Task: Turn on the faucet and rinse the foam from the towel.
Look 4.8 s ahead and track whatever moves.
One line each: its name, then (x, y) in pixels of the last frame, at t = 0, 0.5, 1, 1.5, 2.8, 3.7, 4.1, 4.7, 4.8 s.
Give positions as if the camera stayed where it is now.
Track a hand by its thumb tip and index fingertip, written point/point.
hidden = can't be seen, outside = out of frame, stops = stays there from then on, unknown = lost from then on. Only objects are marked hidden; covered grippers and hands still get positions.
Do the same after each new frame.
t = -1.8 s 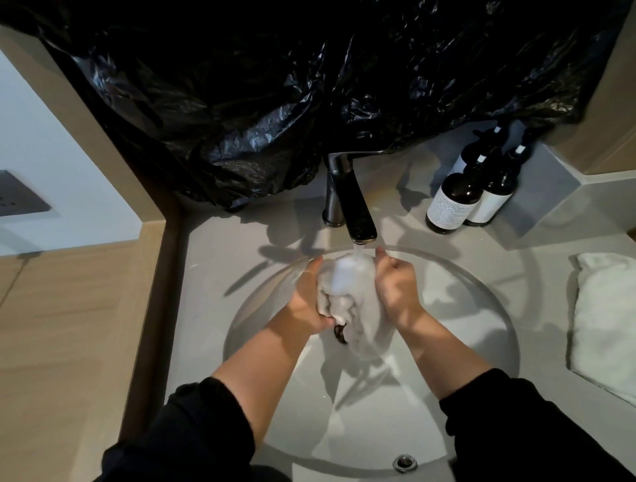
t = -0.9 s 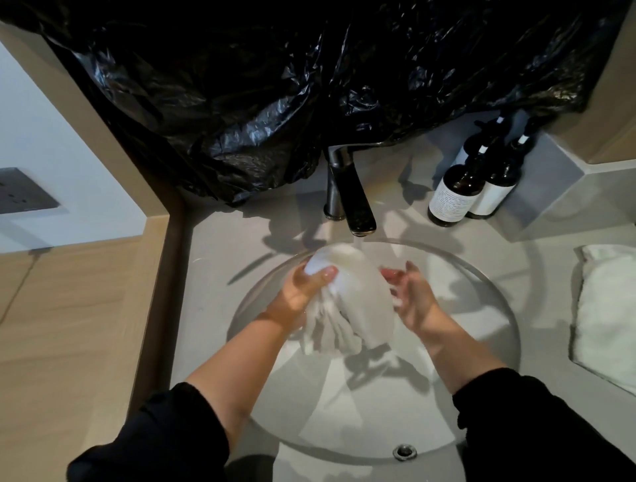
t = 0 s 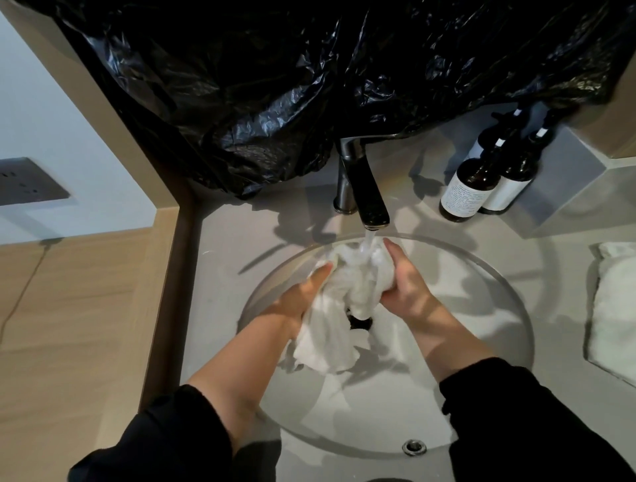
wet white towel: (338, 303) (338, 307) (345, 317) (349, 314) (343, 300) (380, 296) (389, 286) (398, 256) (402, 265)
left hand: (335, 261)/(341, 290) (343, 289)/(336, 291) (357, 278)/(354, 284) (341, 266)/(351, 275) (338, 261)/(347, 264) (392, 306)/(379, 249) (358, 298)/(368, 273) (365, 268)/(359, 237) (382, 278)/(359, 224)
right hand: (379, 239)/(357, 252) (368, 241)/(349, 260) (356, 238)/(342, 262) (360, 256)/(354, 259) (376, 268)/(346, 275) (382, 277)/(374, 235) (428, 324)/(381, 274) (424, 248)/(422, 228) (418, 238)/(421, 211)

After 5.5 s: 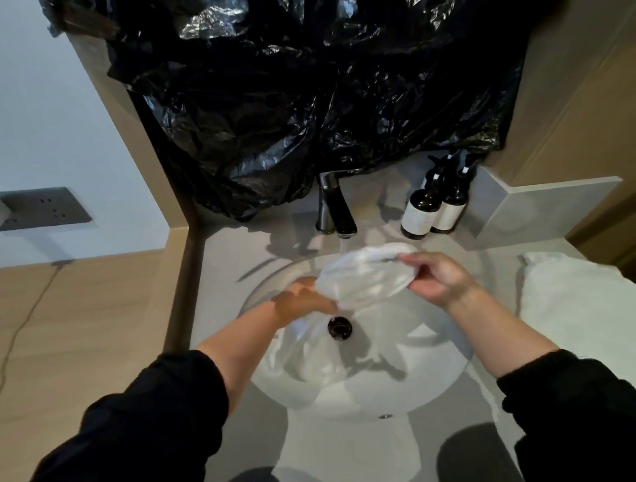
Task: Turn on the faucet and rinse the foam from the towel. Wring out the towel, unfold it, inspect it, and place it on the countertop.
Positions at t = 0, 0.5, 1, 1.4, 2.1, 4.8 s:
wet white towel: (348, 286) (315, 291) (334, 298) (313, 307) (306, 309) (350, 291)
left hand: (342, 310)/(339, 297) (319, 311)/(320, 309) (340, 292)/(346, 293) (322, 311)/(323, 309) (309, 320)/(308, 326) (345, 275)/(351, 277)
right hand: (391, 258)/(381, 246) (338, 249)/(320, 257) (377, 266)/(355, 272) (339, 261)/(319, 277) (326, 261)/(315, 268) (369, 274)/(376, 263)

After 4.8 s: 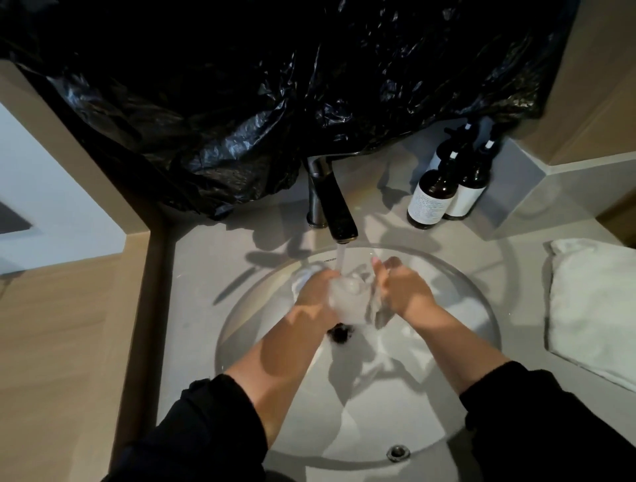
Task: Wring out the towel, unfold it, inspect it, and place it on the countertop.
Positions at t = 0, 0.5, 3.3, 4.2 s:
wet white towel: (350, 296) (317, 326) (337, 352) (370, 305)
left hand: (344, 278)/(351, 281) (346, 327)/(345, 327) (342, 363)/(347, 356) (345, 325)/(351, 320)
right hand: (372, 275)/(379, 260) (376, 193)/(364, 138) (391, 313)/(383, 292) (382, 278)/(388, 281)

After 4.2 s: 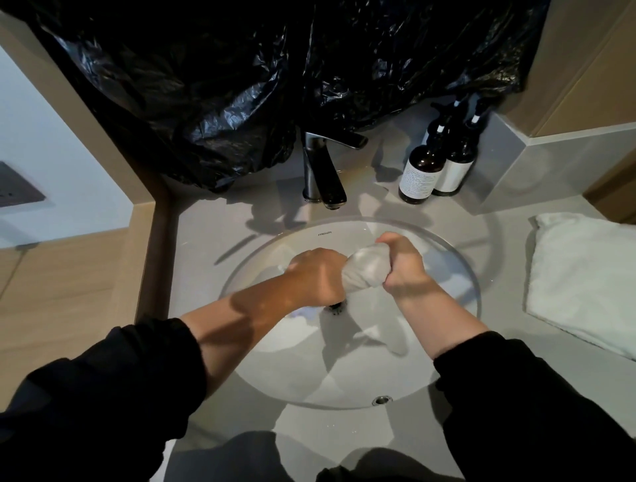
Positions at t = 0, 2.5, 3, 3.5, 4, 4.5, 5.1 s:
wet white towel: (360, 270) (323, 259) (368, 266) (369, 286) (364, 295) (370, 279) (360, 279)
left hand: (335, 288)/(341, 283) (338, 250)/(338, 256) (348, 287)/(355, 229) (339, 287)/(343, 289) (333, 287)/(338, 279) (342, 299)/(342, 293) (337, 305)/(338, 300)
right hand: (371, 247)/(377, 249) (359, 300)/(359, 289) (375, 304)/(365, 290) (377, 297)/(377, 286) (381, 267)/(366, 285) (391, 232)/(378, 236) (357, 228)/(365, 237)

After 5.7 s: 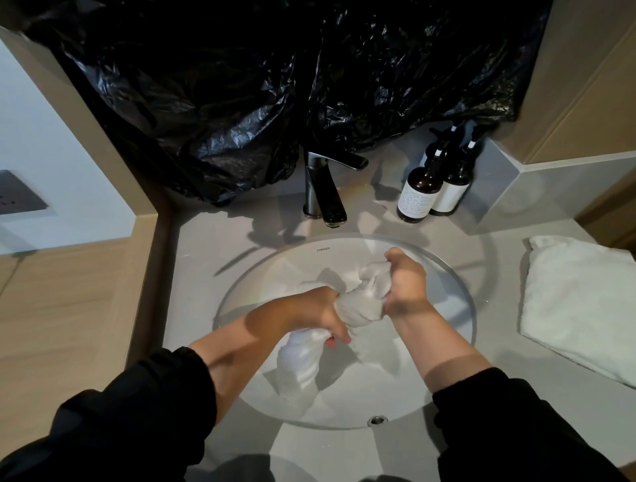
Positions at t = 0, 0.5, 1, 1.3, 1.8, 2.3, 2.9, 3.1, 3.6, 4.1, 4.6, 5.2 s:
wet white towel: (350, 308) (373, 288) (368, 317) (363, 305) (352, 291) (371, 297) (336, 326) (331, 327) (419, 261) outside hidden hidden
left hand: (344, 342)/(343, 331) (343, 299)/(350, 289) (330, 288)/(351, 280) (335, 298)/(335, 297) (328, 293)/(325, 294) (339, 315)/(346, 303) (348, 337)/(360, 328) (349, 335)/(354, 325) (466, 258)/(459, 243) outside unknown
right hand: (380, 257)/(379, 263) (423, 243)/(386, 262) (397, 332)/(369, 328) (375, 331)/(379, 338) (359, 303)/(369, 279) (393, 248)/(389, 269) (373, 253)/(379, 259) (363, 254)/(370, 264) (492, 205)/(491, 210) unknown

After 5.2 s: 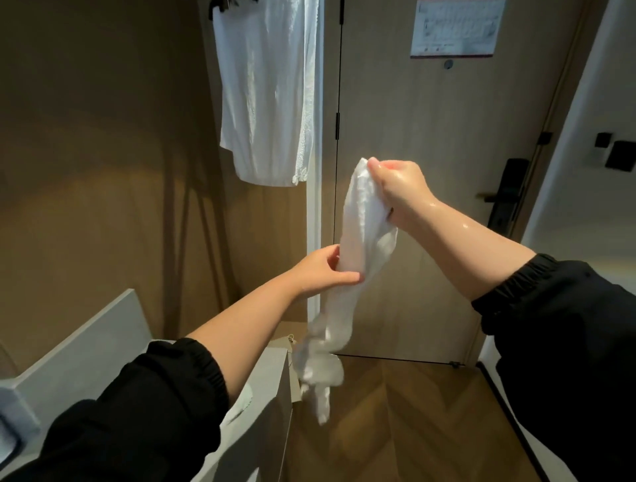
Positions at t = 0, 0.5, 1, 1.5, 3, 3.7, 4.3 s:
wet white towel: (348, 278) (338, 305) (351, 317) (358, 333) (365, 358) (362, 367) (343, 331)
left hand: (361, 275)/(356, 255) (343, 281)/(345, 286) (357, 256)/(344, 217) (303, 287)/(289, 278) (274, 309)/(287, 303) (291, 316)/(283, 327) (343, 274)/(353, 278)
right hand: (364, 156)/(377, 177) (377, 186)/(371, 200) (364, 294)/(340, 330) (402, 261)/(416, 269) (430, 270)/(421, 256) (419, 302)/(424, 312) (345, 294)/(344, 278)

